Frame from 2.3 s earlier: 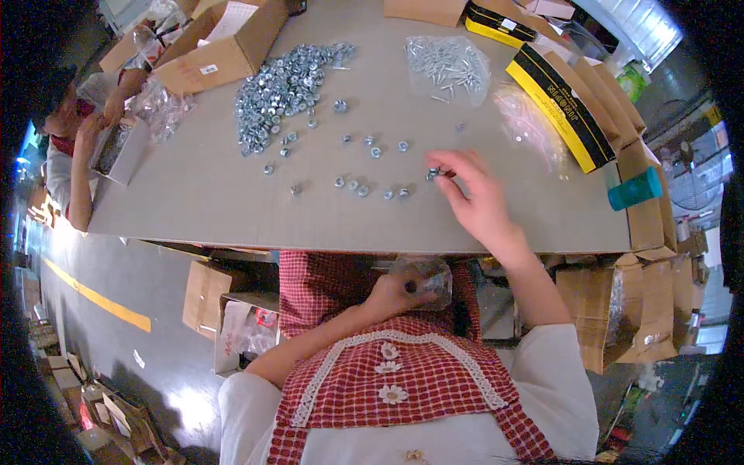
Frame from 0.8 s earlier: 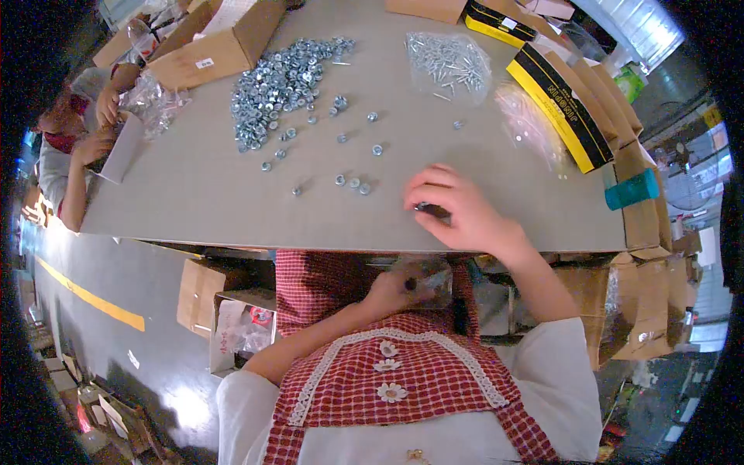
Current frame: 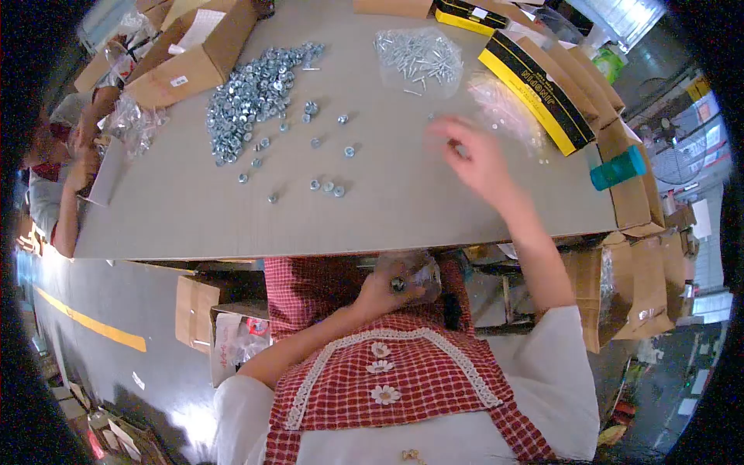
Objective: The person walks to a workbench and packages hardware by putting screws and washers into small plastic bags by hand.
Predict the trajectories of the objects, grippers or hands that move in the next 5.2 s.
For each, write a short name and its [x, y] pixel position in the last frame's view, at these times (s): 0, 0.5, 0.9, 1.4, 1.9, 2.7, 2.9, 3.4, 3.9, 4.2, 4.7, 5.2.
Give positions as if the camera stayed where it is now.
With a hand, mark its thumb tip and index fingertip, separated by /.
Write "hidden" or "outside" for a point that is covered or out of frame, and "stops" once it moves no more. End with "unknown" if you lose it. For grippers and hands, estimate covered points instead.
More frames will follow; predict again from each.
small clear zip bag: hidden hidden hidden hidden hidden [347, 290] [338, 310] [382, 249] [420, 266] [461, 246] hidden hidden
handful of silver screws: hidden hidden hidden [424, 128] [405, 285] hidden hidden hidden hidden hidden hidden hidden
left hand: [419, 292]/[410, 268] [419, 288]/[408, 266] [417, 287]/[408, 271] [416, 285]/[410, 263] [417, 289]/[411, 266] [369, 307]/[364, 291] [368, 324]/[365, 293] [365, 246]/[367, 238] [404, 248]/[407, 244] [445, 220]/[444, 221] [428, 194]/[426, 190] [420, 200]/[420, 193]
right hand: [443, 149]/[432, 137] [397, 98]/[398, 84] [393, 122]/[410, 85] [431, 101]/[415, 98] [448, 223]/[431, 263] [387, 290]/[379, 285] [363, 307]/[351, 299] [404, 251]/[407, 238] [431, 257]/[434, 246] [488, 263]/[483, 256] [575, 209]/[574, 204] [543, 158]/[541, 159]

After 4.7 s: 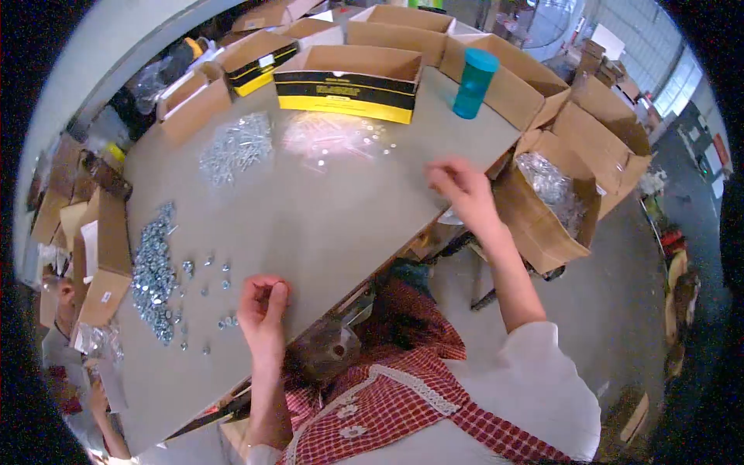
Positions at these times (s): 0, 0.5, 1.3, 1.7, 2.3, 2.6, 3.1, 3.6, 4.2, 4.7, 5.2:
small clear zip bag: hidden [364, 140] [292, 328] [269, 314] [264, 312] [259, 319] [262, 318] [265, 327] [254, 330] [243, 332] [226, 330]
left hand: [280, 285]/[277, 283] [280, 292]/[276, 287] [280, 317]/[275, 310] [279, 327]/[277, 326] [267, 321]/[276, 323] [266, 324]/[264, 325] [266, 322]/[265, 319] [261, 330]/[262, 327] [259, 349]/[254, 353] [223, 338]/[237, 331] [220, 360]/[196, 351]
right hand: [434, 173]/[434, 168] [372, 155]/[376, 155] [298, 322]/[303, 318] [288, 338]/[291, 324] [277, 327]/[285, 318] [272, 332]/[262, 317] [276, 321]/[268, 314] [276, 335]/[254, 312] [272, 334]/[259, 335] [272, 342]/[260, 344] [277, 359]/[250, 343]

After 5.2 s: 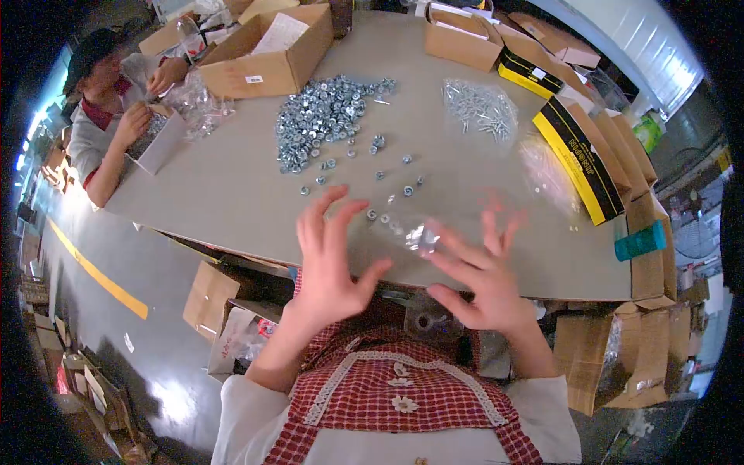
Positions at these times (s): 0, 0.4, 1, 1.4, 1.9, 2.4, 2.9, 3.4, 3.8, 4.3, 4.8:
small clear zip bag: [409, 231] [334, 302] hidden hidden hidden hidden hidden hidden hidden hidden hidden
handful of silver nuts: [383, 220] [383, 220] [422, 241] [423, 285] [424, 323] hidden hidden hidden hidden hidden hidden
handful of silver screws: hidden hidden hidden hidden hidden hidden [480, 173] [480, 173] [480, 173] [479, 177] [431, 321]
left hand: [380, 249]/[369, 220] [354, 301]/[345, 292] [422, 328]/[420, 313] [440, 338]/[445, 311] [443, 340]/[436, 317] [442, 330]/[442, 306] [440, 326]/[437, 304] [440, 326]/[433, 308] [438, 323]/[434, 302] [439, 323]/[437, 301] [442, 326]/[443, 303]
right hand: [429, 295]/[422, 262] [426, 206]/[402, 186] [442, 243]/[409, 233] [452, 291]/[424, 281] [463, 172]/[480, 144] [458, 178]/[478, 147] [504, 170]/[500, 150] [503, 176]/[494, 153] [492, 152]/[490, 144] [482, 177]/[480, 163] [487, 295]/[472, 291]

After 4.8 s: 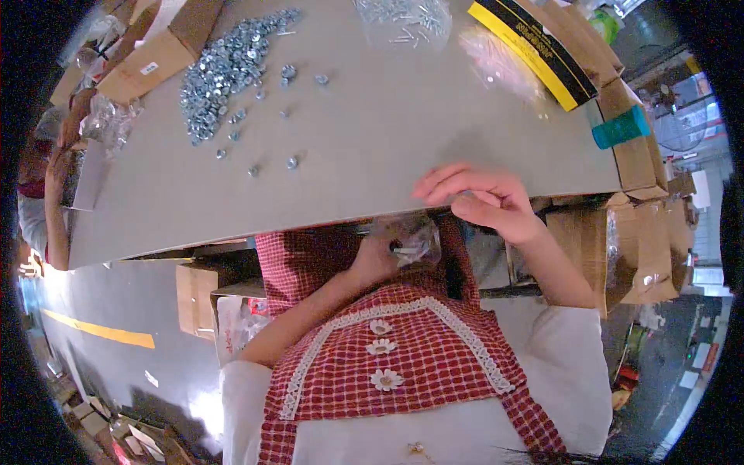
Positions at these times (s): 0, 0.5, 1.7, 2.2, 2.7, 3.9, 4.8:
small clear zip bag: hidden hidden [396, 150] [433, 179] [631, 196] hidden hidden
small clear zip bag: hidden hidden hidden hidden hidden [443, 203] [407, 193]
left hand: [420, 253]/[414, 226] [393, 268]/[391, 245] [374, 151]/[375, 148] [418, 157]/[417, 155] [431, 143]/[432, 145] [444, 185]/[445, 179] [419, 187]/[406, 182]
right hand: [455, 209]/[434, 208] [423, 230]/[413, 226] [426, 142]/[428, 130] [446, 169]/[449, 161] [629, 207]/[624, 204] [475, 179]/[464, 175] [405, 206]/[413, 188]

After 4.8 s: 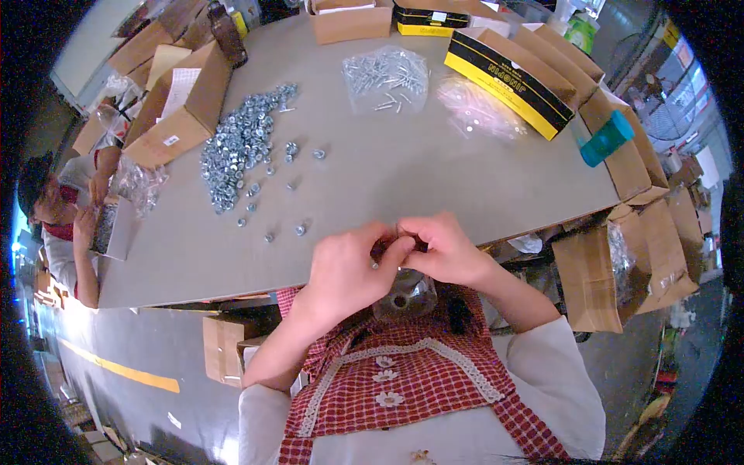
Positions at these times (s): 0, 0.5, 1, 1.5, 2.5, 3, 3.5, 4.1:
small clear zip bag: [393, 249] [385, 222] [385, 223] [381, 227] [386, 236] [371, 223] [343, 215] hidden
left hand: [400, 243]/[391, 240] [381, 217]/[378, 221] [379, 222]/[378, 220] [375, 228]/[373, 226] [372, 243]/[366, 248] [352, 205]/[364, 211] [311, 221]/[297, 207] [319, 319]/[312, 319]
right hand: [392, 260]/[399, 244] [390, 236]/[396, 216] [398, 226]/[396, 218] [392, 240]/[388, 217] [398, 238]/[399, 221] [400, 237]/[394, 229] [400, 267]/[372, 239] [284, 218]/[270, 196]

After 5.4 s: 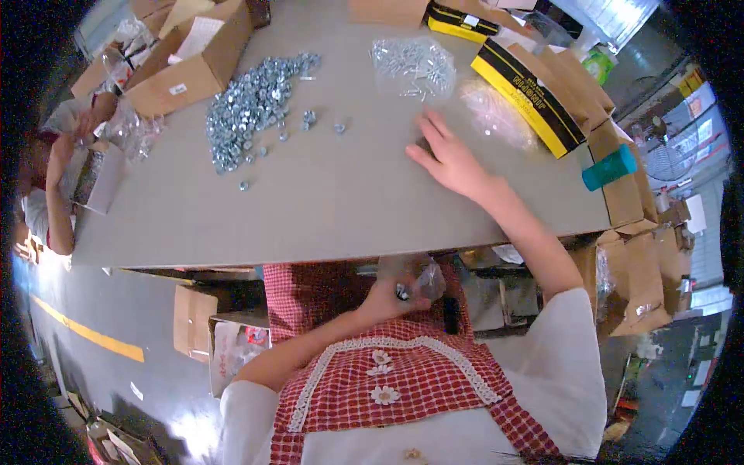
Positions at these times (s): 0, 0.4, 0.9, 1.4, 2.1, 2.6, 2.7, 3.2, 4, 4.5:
left hand: [421, 305]/[417, 275] [415, 299]/[411, 267] [419, 295]/[413, 267] [421, 294]/[417, 266] [413, 279]/[412, 263] [382, 297]/[382, 287] [360, 302]/[361, 291] [333, 297]/[330, 291] [395, 220]/[389, 211] [401, 228]/[394, 215]
right hand: [412, 151]/[417, 123] [394, 119]/[408, 91] [426, 98]/[405, 105] [418, 228]/[412, 261] [408, 307]/[386, 273] [402, 309]/[387, 277] [403, 311]/[388, 286] [405, 259]/[388, 223] [403, 258]/[387, 228] [421, 236]/[408, 219]

